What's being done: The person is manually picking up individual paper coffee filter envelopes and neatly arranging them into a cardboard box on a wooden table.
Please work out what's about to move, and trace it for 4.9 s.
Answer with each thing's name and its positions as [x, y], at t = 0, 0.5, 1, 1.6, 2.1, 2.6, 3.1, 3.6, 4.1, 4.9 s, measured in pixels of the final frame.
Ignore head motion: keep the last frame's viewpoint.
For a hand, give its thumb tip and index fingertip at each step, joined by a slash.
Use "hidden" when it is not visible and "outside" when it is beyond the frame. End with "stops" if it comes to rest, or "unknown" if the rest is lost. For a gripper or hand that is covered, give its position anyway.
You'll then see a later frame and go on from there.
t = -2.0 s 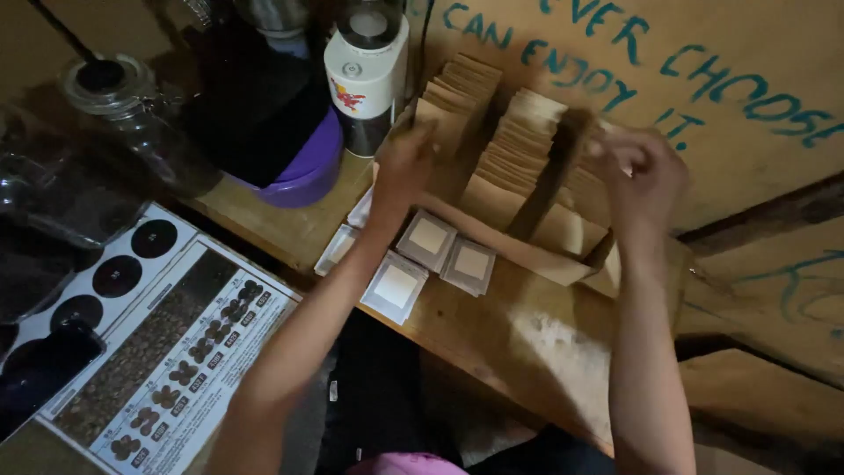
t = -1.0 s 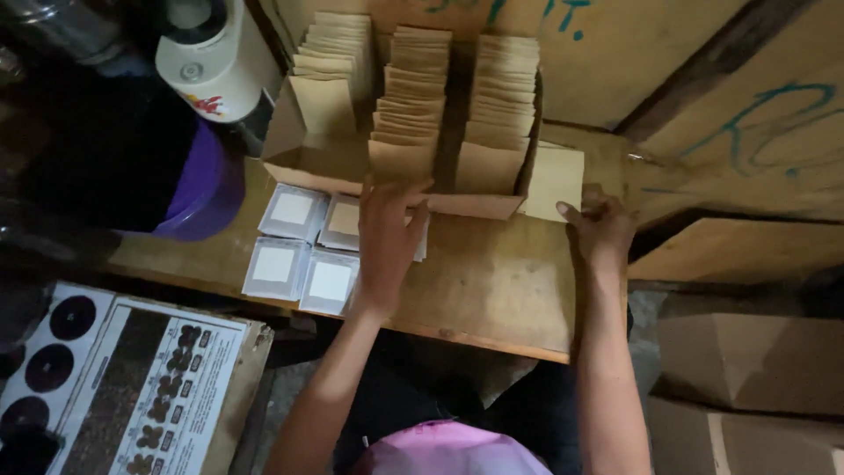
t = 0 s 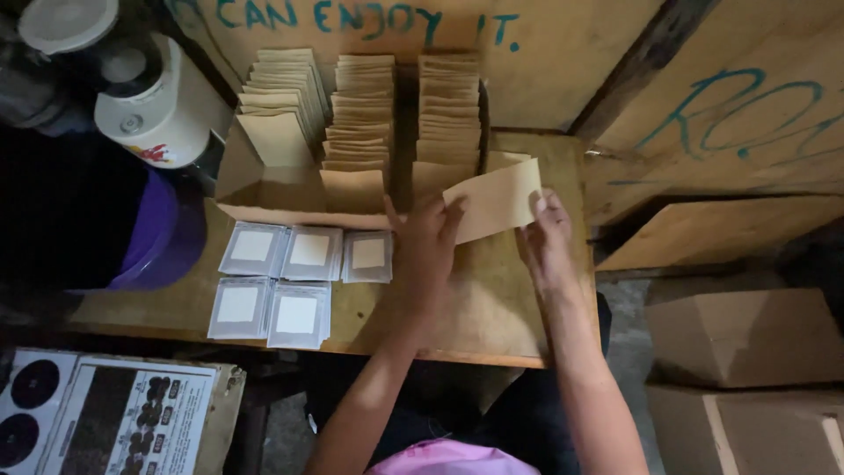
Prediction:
brown paper envelope: [493, 201] [479, 211] [474, 218] [471, 217] [472, 219] [474, 222] [475, 227] [477, 220] [456, 223] [403, 252]
left hand: [476, 195]/[461, 226] [459, 198]/[448, 213] [453, 209]/[438, 223] [448, 210]/[442, 211] [449, 216]/[440, 204] [445, 223]/[445, 211] [435, 223]/[446, 220] [439, 227]/[436, 217] [412, 220]/[416, 213] [345, 245]/[353, 209]
right hand: [535, 199]/[532, 194] [504, 224]/[519, 196] [498, 223]/[524, 204] [491, 222]/[507, 209] [498, 227]/[505, 221] [486, 228]/[487, 226] [495, 226]/[491, 220] [509, 213]/[495, 202] [483, 218]/[470, 214] [422, 294]/[406, 261]

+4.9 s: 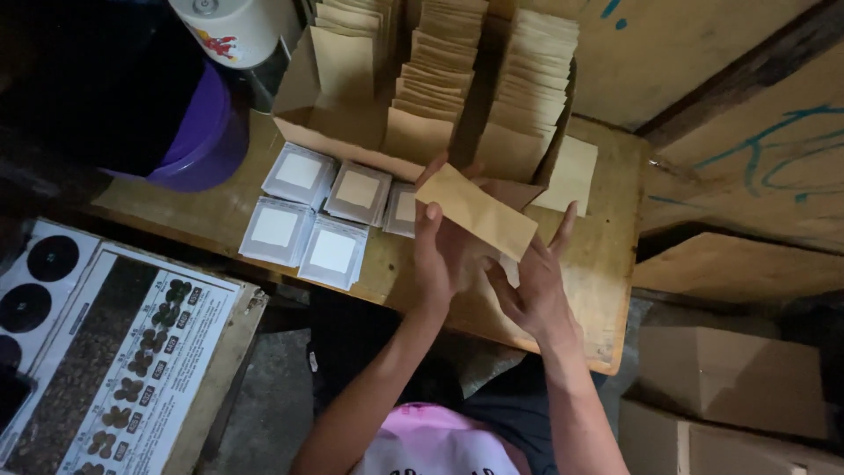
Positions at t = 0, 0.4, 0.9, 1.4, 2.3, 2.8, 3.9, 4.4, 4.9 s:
brown paper envelope: [477, 212] [475, 221] [475, 213] [451, 203] [349, 193] [355, 193] [421, 212] [426, 219] [433, 221]
white drip coffee filter: [402, 208] [402, 208] [402, 208] [402, 208] [417, 211] [448, 229] [489, 234] [478, 229] [476, 232]
left hand: [430, 190]/[432, 156] [436, 202]/[445, 162] [472, 223]/[438, 170] [454, 202]/[403, 177] [331, 197]/[312, 169] [341, 195]/[321, 173] [419, 201]/[380, 190] [419, 204]/[384, 206] [420, 214]/[390, 209]
right hand: [485, 261]/[482, 222] [488, 256]/[481, 234] [488, 252]/[480, 229] [476, 248]/[471, 239] [410, 223]/[438, 214] [452, 237]/[461, 229] [504, 246]/[490, 226] [500, 243]/[501, 225] [484, 244]/[492, 217]

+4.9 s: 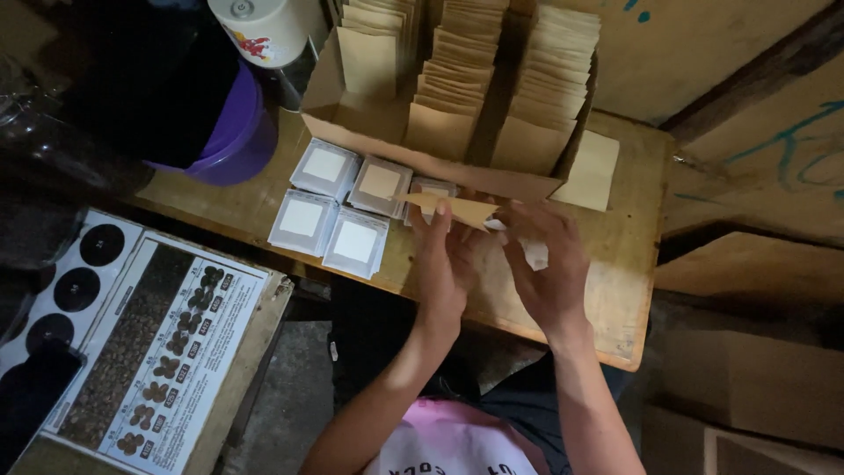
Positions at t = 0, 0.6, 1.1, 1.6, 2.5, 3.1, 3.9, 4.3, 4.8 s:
brown paper envelope: [452, 208] [460, 213] [509, 234] [519, 238] [439, 132] [358, 64] [365, 75] stops
left hand: [441, 200]/[411, 199] [445, 204]/[428, 198] [495, 234]/[472, 193] [500, 214]/[500, 204] [397, 108]/[402, 99] [306, 44]/[316, 38] [304, 57]/[317, 65] [309, 66]/[317, 69] [323, 66]/[319, 70]
right hand: [502, 231]/[510, 204] [490, 246]/[502, 205] [541, 214]/[544, 190] [521, 224]/[528, 217] [484, 124]/[490, 119] [372, 37]/[375, 40] [382, 40]/[376, 47] [391, 41]/[382, 47] [387, 35]/[373, 43]

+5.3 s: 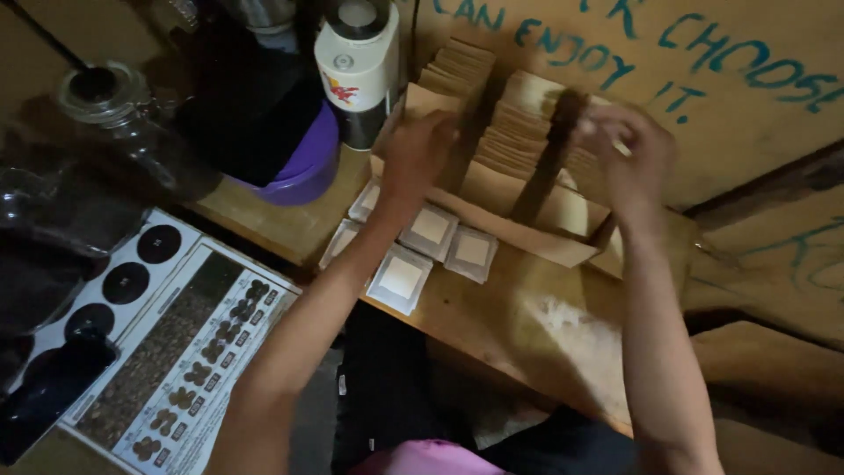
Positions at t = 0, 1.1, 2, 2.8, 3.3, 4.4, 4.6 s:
brown paper envelope: [611, 257] [634, 239] [632, 279] [579, 292] [576, 294] [577, 319] [579, 315]
left hand: [450, 120]/[458, 122] [597, 237]/[607, 220] [621, 284]/[600, 260] [566, 279]/[555, 290] [566, 275]/[554, 292] [566, 296]/[563, 290] [580, 301]/[559, 312]
right hand: [584, 124]/[588, 113] [635, 250]/[666, 251] [601, 289]/[625, 266] [616, 306]/[644, 291] [605, 304]/[630, 295] [601, 338]/[597, 325] [602, 344]/[598, 326]

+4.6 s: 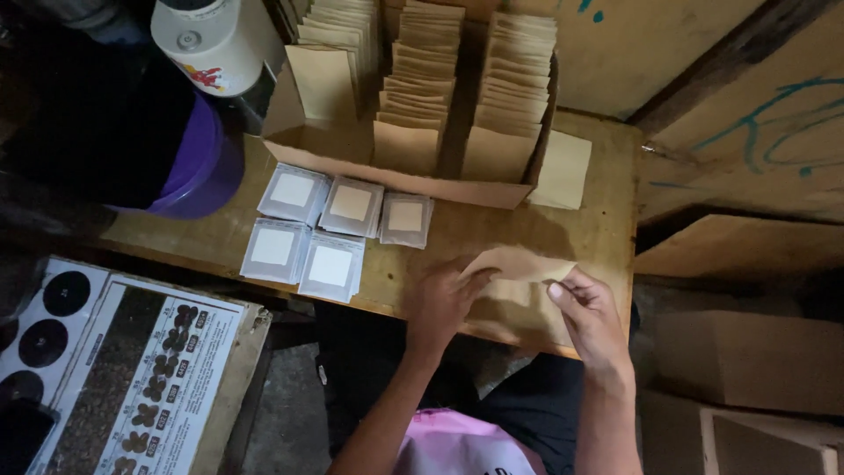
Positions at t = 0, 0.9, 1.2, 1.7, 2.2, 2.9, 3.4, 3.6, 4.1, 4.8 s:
brown paper envelope: [518, 265] [503, 276] [509, 264] [508, 264] [506, 240] [461, 251] [425, 248] [377, 242] [308, 254] [327, 248]
white drip coffee filter: [405, 219] [405, 219] [405, 219] [405, 219] [405, 219] [405, 219] [405, 219] [405, 219] [398, 221] [428, 245]
left hand: [497, 259]/[482, 275] [462, 252]/[452, 289] [465, 256]/[461, 252] [463, 256]/[465, 235] [457, 246]/[437, 209] [474, 254]/[438, 223] [450, 245]/[405, 206] [389, 221]/[339, 212] [321, 249]/[272, 221] [337, 252]/[275, 225]
right hand: [547, 289]/[540, 272] [538, 296]/[532, 281] [538, 273]/[527, 257] [555, 277]/[549, 264] [518, 285]/[521, 296] [474, 302]/[470, 268] [457, 291]/[456, 283] [482, 262]/[470, 258] [399, 231]/[426, 218] [437, 253]/[443, 239]

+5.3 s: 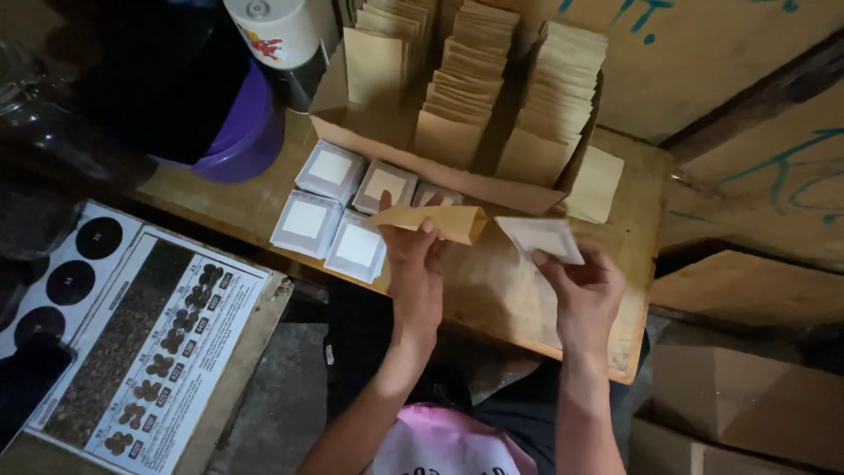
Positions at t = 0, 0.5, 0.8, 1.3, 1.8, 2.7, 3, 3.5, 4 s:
brown paper envelope: [430, 222] [446, 229] [455, 231] [465, 240] [487, 252] [491, 239] [454, 204] [383, 87] [363, 76]
white drip coffee filter: [541, 240] [532, 256] [539, 260] [528, 265] hidden hidden hidden hidden hidden
left hand: [430, 220]/[385, 195] [453, 219]/[404, 200] [477, 232]/[409, 198] [480, 232]/[444, 200] [489, 245]/[459, 229] [464, 216]/[466, 213] [431, 169]/[433, 161] [341, 47]/[352, 48] [326, 44]/[337, 38]
right hand: [533, 258]/[560, 244] [531, 257]/[528, 247] [536, 256]/[532, 247] [526, 266]/[543, 249] [509, 280]/[530, 235] [523, 228]/[532, 221] [504, 191]/[507, 175] [420, 60]/[425, 59] [402, 47]/[400, 53]

